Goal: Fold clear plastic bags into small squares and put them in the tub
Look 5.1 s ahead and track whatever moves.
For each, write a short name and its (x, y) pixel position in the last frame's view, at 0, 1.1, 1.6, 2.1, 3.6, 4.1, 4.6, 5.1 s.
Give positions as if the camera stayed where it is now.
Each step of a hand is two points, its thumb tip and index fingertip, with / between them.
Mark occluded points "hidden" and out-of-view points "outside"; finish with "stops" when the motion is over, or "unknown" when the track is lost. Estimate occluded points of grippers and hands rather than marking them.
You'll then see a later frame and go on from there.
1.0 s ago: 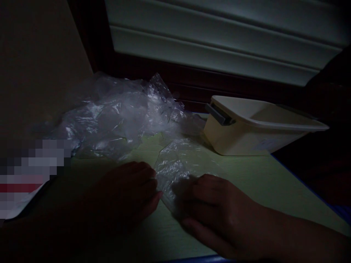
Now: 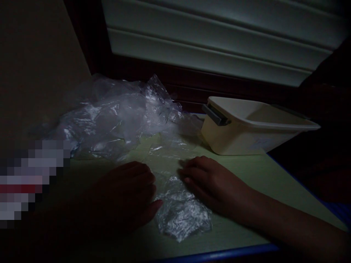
clear plastic bag: (177, 191) (177, 190) (177, 190) (177, 192) (180, 188) (184, 188) (182, 184) (181, 181)
right hand: (185, 179)/(179, 178) (194, 156)/(194, 159) (193, 158)/(197, 143) (194, 159)/(193, 157) (181, 159)/(177, 163) (195, 157)/(194, 158) (196, 149)/(198, 152) (194, 146)/(194, 149)

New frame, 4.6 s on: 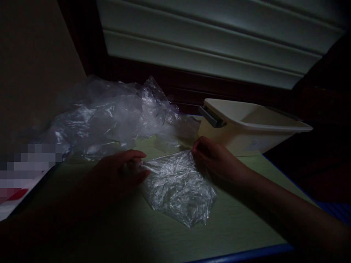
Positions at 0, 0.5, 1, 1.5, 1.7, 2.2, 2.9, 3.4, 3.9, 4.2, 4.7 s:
clear plastic bag: (179, 187) (177, 185) (177, 186) (175, 186) (175, 185) (177, 185) (176, 184) (178, 187) (179, 187) (175, 186) (170, 187)
right hand: (192, 152)/(195, 154) (190, 149)/(191, 152) (189, 162)/(197, 163) (191, 169)/(197, 166) (192, 172)/(196, 167) (193, 169)/(198, 168) (200, 170)/(199, 168) (202, 171)/(201, 172) (203, 176)/(197, 179) (192, 169)/(180, 166) (183, 203)/(173, 183)

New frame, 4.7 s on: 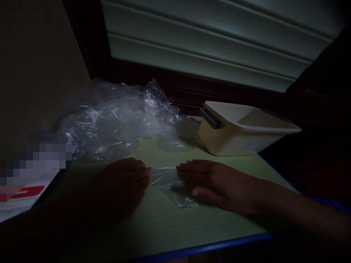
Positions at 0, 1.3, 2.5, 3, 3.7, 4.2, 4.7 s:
clear plastic bag: (175, 183) (178, 181) (178, 181) (177, 183) (171, 179) (172, 174) (169, 175)
left hand: (141, 178)/(148, 184) (155, 178)/(151, 179) (154, 180)/(158, 180) (152, 180)/(158, 193) (141, 186)/(161, 185) (145, 208)/(161, 182) (137, 216)/(160, 187)
right hand: (188, 195)/(177, 179) (197, 162)/(197, 164) (196, 175)/(195, 173) (213, 182)/(187, 165) (190, 238)/(175, 182) (176, 206)/(173, 159) (170, 211)/(172, 170)

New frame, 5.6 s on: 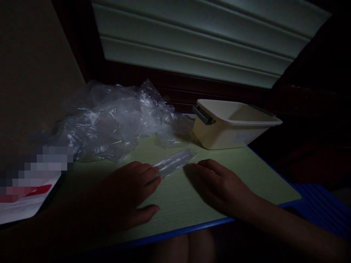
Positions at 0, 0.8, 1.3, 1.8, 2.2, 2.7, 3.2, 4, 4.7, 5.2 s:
clear plastic bag: (168, 166) (170, 180) (170, 172) (170, 170) (171, 167) stops
left hand: (153, 202)/(157, 190) (149, 193)/(158, 196) (159, 182)/(162, 192) (165, 178)/(162, 190) (164, 175)/(160, 188) (162, 173)/(161, 181) unknown
right hand: (197, 178)/(188, 169) (183, 179)/(173, 177) (180, 178)/(177, 184) (180, 184)/(176, 183) (178, 174)/(179, 177) (176, 175)/(176, 168) (178, 175)/(174, 177) (182, 172)/(176, 172) (182, 174)/(174, 173) (178, 170)/(180, 179)

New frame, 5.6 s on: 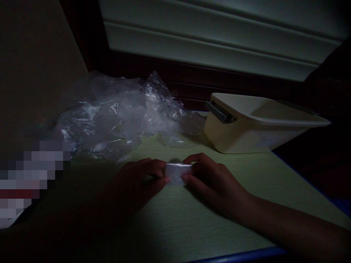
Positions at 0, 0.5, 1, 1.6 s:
clear plastic bag: (177, 174) (169, 181) (166, 182) (166, 182)
left hand: (162, 174)/(164, 179) (158, 172)/(167, 169) (157, 175)/(152, 182) (156, 179)/(146, 189)
right hand: (186, 176)/(182, 169) (188, 181)/(177, 175) (180, 194)/(168, 186) (181, 198)/(170, 186)

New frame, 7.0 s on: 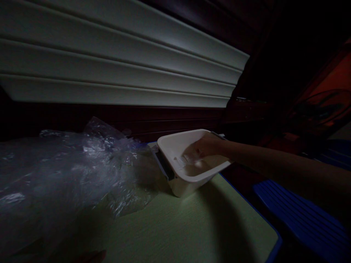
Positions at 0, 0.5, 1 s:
right hand: (195, 156)/(193, 152) (197, 162)/(193, 159) (169, 141)/(166, 139)

